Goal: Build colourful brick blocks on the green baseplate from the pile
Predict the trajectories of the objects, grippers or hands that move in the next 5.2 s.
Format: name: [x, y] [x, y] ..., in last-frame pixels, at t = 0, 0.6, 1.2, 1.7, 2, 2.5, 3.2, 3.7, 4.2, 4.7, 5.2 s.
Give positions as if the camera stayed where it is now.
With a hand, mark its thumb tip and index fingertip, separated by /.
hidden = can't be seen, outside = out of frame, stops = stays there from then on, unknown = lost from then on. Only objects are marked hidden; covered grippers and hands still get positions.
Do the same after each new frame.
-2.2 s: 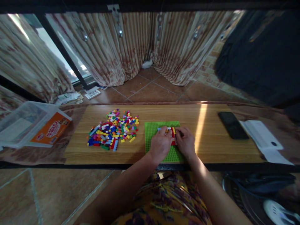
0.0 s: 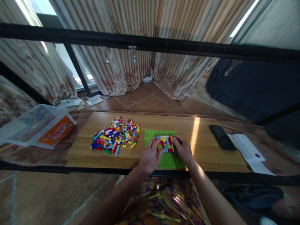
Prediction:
long light blue brick: [118, 150] [115, 154] [121, 149] [146, 159] [158, 154] [170, 141] [169, 141] [168, 141] [167, 142] hidden hidden
left hand: [161, 151]/[161, 141] [117, 153]/[116, 154] [120, 152]/[122, 149] [145, 159]/[146, 159] [153, 153]/[153, 152] [152, 151]/[154, 151] [152, 151]/[154, 152] [153, 152]/[155, 153] [153, 152]/[155, 153] [135, 151]/[137, 151] [95, 151]/[97, 146]
right hand: [173, 138]/[172, 138] [146, 150]/[142, 151] [145, 158]/[141, 158] [148, 161]/[142, 158] [163, 156]/[159, 154] [171, 141]/[172, 148] [171, 141]/[172, 147] [170, 135]/[170, 137] [169, 136]/[169, 138] [169, 136]/[169, 138] [167, 136]/[166, 136]

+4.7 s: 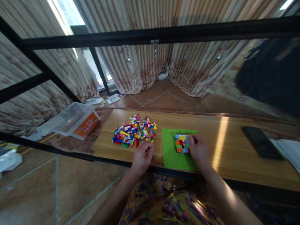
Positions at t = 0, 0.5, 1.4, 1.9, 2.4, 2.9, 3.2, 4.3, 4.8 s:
dark blue brick: hidden [115, 142] [118, 139] [174, 145] [194, 144] [191, 139] stops
red brick: hidden hidden [122, 137] [171, 148] [173, 148] [164, 145] stops
left hand: [153, 148]/[156, 147] [116, 144]/[118, 140] [125, 140]/[121, 137] [175, 151]/[174, 148] [174, 148]/[173, 148] [164, 146]/[163, 145] stops
right hand: [190, 135]/[189, 138] [187, 135]/[185, 135] [201, 128]/[195, 132] [173, 149]/[169, 145] [190, 145]/[189, 146] [191, 142]/[188, 138] [189, 142]/[185, 138] [188, 138]/[185, 139] [194, 140]/[191, 140]

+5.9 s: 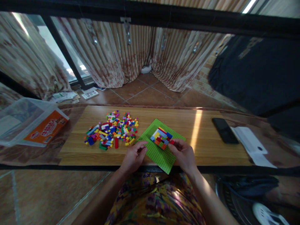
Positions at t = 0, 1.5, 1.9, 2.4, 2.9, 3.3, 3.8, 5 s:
red brick: [172, 142] [167, 138] [167, 137] hidden hidden hidden hidden hidden
left hand: [146, 149]/[148, 144] [146, 149]/[149, 145] [146, 149]/[149, 145] [125, 151]/[127, 147] [120, 149]/[122, 145] [127, 144]/[129, 144] [161, 130]/[162, 131] [164, 130]/[166, 133]
right hand: [168, 144]/[169, 143] [167, 134]/[169, 132] [166, 134]/[166, 134] [167, 136]/[168, 134] [169, 138]/[169, 135] [171, 137]/[169, 135] [174, 136]/[169, 136] [174, 136]/[168, 135]

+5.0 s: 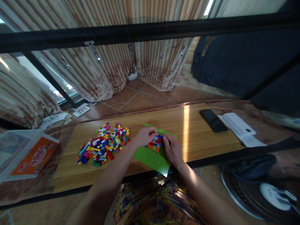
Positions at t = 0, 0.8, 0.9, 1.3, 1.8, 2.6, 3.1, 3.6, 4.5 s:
green baseplate with brick structure: [156, 148] [156, 148] [156, 148] [155, 148] [155, 148] [152, 149] [152, 149] [152, 149] [155, 140]
left hand: [154, 134]/[158, 136] [155, 133]/[159, 135] [156, 133]/[159, 136] [155, 133]/[159, 135] [145, 136]/[146, 132] [150, 148]/[148, 138] [150, 148]/[148, 139] [152, 150]/[148, 137] [151, 148]/[148, 135]
right hand: [164, 137]/[160, 137] [164, 138]/[161, 137] [164, 138]/[161, 137] [164, 137]/[161, 137] [165, 137]/[162, 136] [156, 133]/[155, 136] [154, 133]/[155, 137] unknown

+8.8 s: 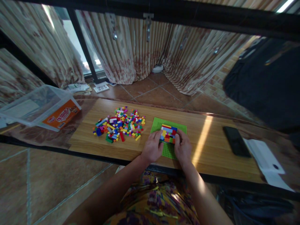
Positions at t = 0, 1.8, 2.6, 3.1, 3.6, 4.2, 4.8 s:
right hand: [177, 135]/[177, 130] [159, 129]/[157, 130] [174, 131]/[174, 132] [171, 132]/[173, 134] [178, 128]/[176, 134] [176, 129]/[175, 135] [174, 130]/[174, 134]

